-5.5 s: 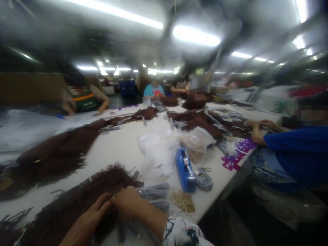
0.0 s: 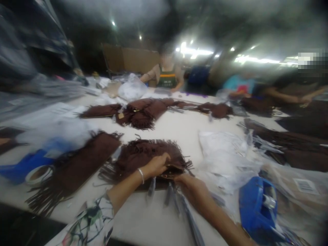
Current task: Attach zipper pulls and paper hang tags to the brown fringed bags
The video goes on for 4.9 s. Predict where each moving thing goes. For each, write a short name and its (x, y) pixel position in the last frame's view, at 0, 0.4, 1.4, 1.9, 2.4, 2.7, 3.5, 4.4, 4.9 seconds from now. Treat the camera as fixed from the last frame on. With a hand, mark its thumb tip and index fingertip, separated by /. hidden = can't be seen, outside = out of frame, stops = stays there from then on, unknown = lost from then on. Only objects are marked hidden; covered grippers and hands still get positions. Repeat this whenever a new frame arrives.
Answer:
left hand: (167, 167)/(171, 160) (166, 167)/(172, 169) (169, 171)/(170, 170) (167, 171)/(174, 168) (168, 171)/(170, 170) stops
right hand: (181, 181)/(177, 183) (176, 168)/(173, 168) (181, 173)/(175, 172) (177, 169)/(174, 172) (178, 171)/(174, 174) (178, 172)/(174, 175) (176, 171)/(174, 173) stops

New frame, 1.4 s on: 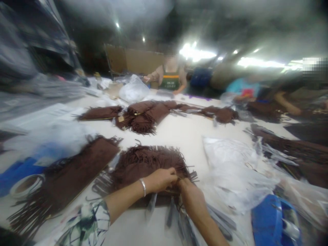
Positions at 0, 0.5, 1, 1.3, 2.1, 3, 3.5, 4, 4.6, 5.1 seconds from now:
right hand: (184, 189)/(178, 187) (180, 184)/(177, 187) (181, 186)/(177, 189) (181, 188)/(176, 190) (179, 185)/(177, 188) (179, 186)/(177, 188) (180, 186)/(176, 186) (179, 184)/(179, 186) (182, 187)/(176, 184) (182, 186)/(175, 184)

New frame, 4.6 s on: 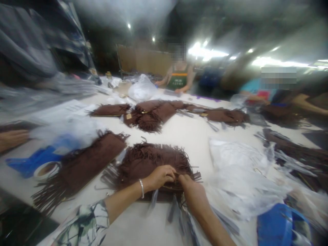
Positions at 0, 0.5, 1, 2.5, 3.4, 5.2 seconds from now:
brown fringed bag: (153, 166) (152, 165) (152, 165) (150, 177) (172, 183) (186, 186)
coiled strap in grey wrapping: hidden hidden hidden outside outside (189, 200)
left hand: (173, 180)/(176, 181) (173, 178)/(176, 181) (172, 178)/(175, 181) (176, 185)/(179, 185) (179, 186)/(175, 190) (203, 210)/(219, 190)
right hand: (186, 185)/(180, 182) (185, 185)/(179, 182) (184, 185)/(179, 182) (185, 185)/(182, 184) (181, 186)/(181, 186) (185, 196)/(181, 198)

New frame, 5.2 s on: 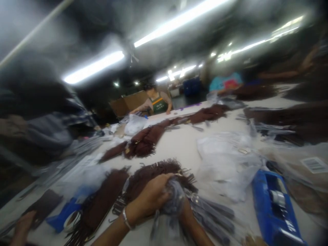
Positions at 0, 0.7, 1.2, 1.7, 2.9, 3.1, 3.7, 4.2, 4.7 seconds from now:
coiled strap in grey wrapping: (173, 197) (149, 203) (149, 212) (147, 215) (146, 210) stops
left hand: (168, 194)/(176, 176) (152, 186)/(154, 186) (158, 191)/(161, 189) (160, 194)/(163, 190) (164, 190)/(166, 188) (164, 192)/(165, 191) (164, 191)/(167, 193) stops
right hand: (173, 197)/(171, 199) (161, 194)/(161, 197) (164, 191)/(164, 195) (165, 192)/(164, 196) (168, 187)/(170, 188) (168, 188)/(170, 190) (167, 190)/(168, 194) (165, 191)/(170, 194) (164, 191)/(170, 194)

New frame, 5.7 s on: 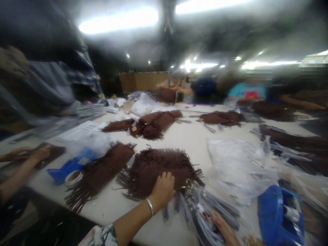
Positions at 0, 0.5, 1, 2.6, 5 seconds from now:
brown fringed bag: (160, 172) (161, 168) (159, 168) (159, 170) (122, 147)
coiled strap in grey wrapping: (208, 223) (198, 216) (178, 197) hidden hidden
left hand: (176, 191)/(173, 183) (169, 179)/(169, 179) (165, 178)/(168, 175) (165, 180)/(169, 175) (116, 150)/(124, 144)
right hand: (214, 214)/(204, 209) (203, 204)/(194, 200) (183, 187)/(180, 186) (171, 183)/(170, 186) unknown

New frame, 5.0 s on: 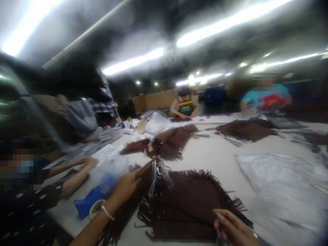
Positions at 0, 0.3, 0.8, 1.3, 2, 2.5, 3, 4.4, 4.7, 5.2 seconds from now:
brown fringed bag: (143, 174) (167, 188) (189, 189) (179, 200) (179, 200) (179, 200) (179, 200) (179, 200) (179, 200) (178, 203)
left hand: (139, 179)/(145, 171) (154, 190)/(166, 175) unknown

